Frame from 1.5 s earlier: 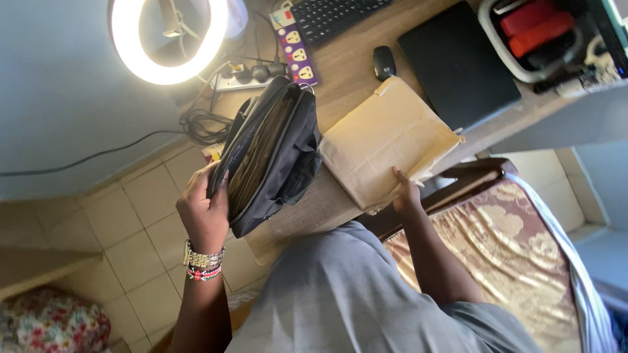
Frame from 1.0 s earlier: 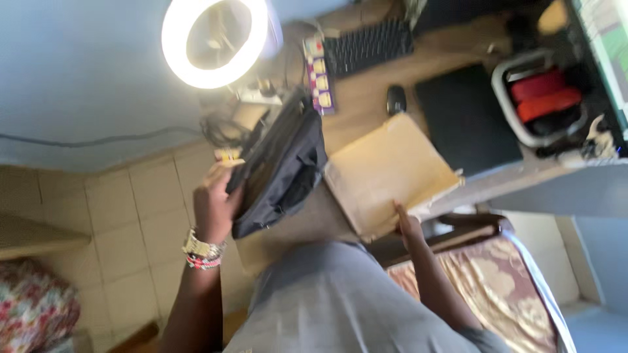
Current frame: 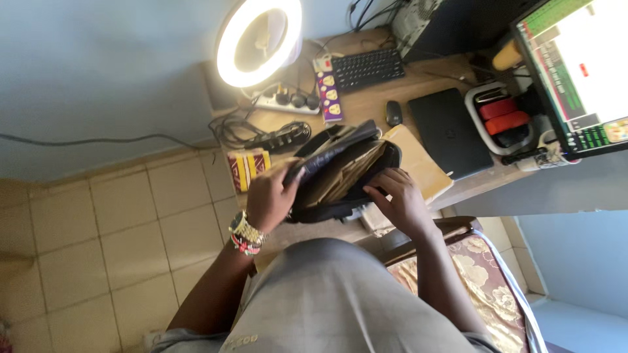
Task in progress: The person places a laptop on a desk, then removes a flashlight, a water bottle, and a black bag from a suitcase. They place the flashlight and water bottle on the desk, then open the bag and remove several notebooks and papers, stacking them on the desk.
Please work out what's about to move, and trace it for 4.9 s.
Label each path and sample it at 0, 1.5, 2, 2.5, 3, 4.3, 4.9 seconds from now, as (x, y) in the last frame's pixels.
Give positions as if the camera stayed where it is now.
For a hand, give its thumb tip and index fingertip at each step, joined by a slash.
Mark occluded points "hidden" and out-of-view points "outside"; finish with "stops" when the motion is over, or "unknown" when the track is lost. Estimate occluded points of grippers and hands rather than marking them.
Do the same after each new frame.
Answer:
black zippered bag: (339, 176) (330, 170) (331, 178) (357, 184) (351, 188) (338, 162) (348, 161)
stack of brown envelopes and papers: (343, 175) (343, 142) (331, 114) (339, 121) (335, 119) (465, 157) (408, 172)
left hand: (303, 170)/(301, 159) (303, 196)/(297, 150) (295, 160)/(287, 146) (306, 165)/(293, 136) (291, 167)/(272, 143) (310, 170)/(311, 148) (320, 174)/(324, 152)
right hand: (366, 190)/(370, 183) (347, 139)/(342, 137) (404, 94)/(441, 15) (378, 138)/(364, 121) (369, 151)/(362, 127) (448, 192)/(441, 186) (405, 194)/(400, 197)

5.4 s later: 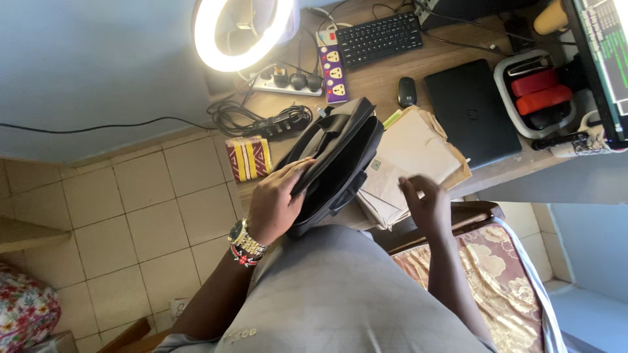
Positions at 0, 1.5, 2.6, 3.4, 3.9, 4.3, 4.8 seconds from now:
black zippered bag: (332, 165) (319, 179) (320, 182) (320, 182) (312, 158) (314, 173) (331, 171)
stack of notebooks with blue booklet: hidden hidden hidden hidden (336, 200) (508, 209) (465, 154)
left hand: (304, 186)/(313, 158) (272, 178)/(276, 154) (275, 181)/(278, 158) (277, 176)/(277, 156) (272, 179)/(276, 157) (272, 173)/(273, 153) (287, 175)/(289, 155)
right hand: (402, 183)/(405, 189) (330, 179)/(318, 162) (310, 153)/(301, 140) (310, 153)/(300, 144) (396, 187)/(355, 178) (544, 251)/(548, 204) (499, 201)/(505, 162)

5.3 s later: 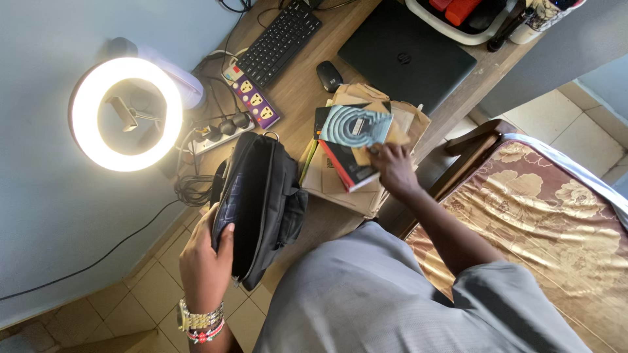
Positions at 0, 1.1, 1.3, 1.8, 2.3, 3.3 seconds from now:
stack of notebooks with blue booklet: (355, 140) (365, 156) (363, 154) (362, 155) (361, 155) (369, 157)
left hand: (230, 224)/(214, 206) (228, 217)/(219, 193) (227, 218)/(219, 194) (225, 222)/(218, 195) (225, 224)/(216, 197) (218, 222)/(210, 194)
right hand: (386, 168)/(365, 148) (369, 206)/(357, 179) (365, 206)/(356, 180) (355, 184)/(362, 153) (356, 186)/(370, 142) (387, 158)/(413, 142)

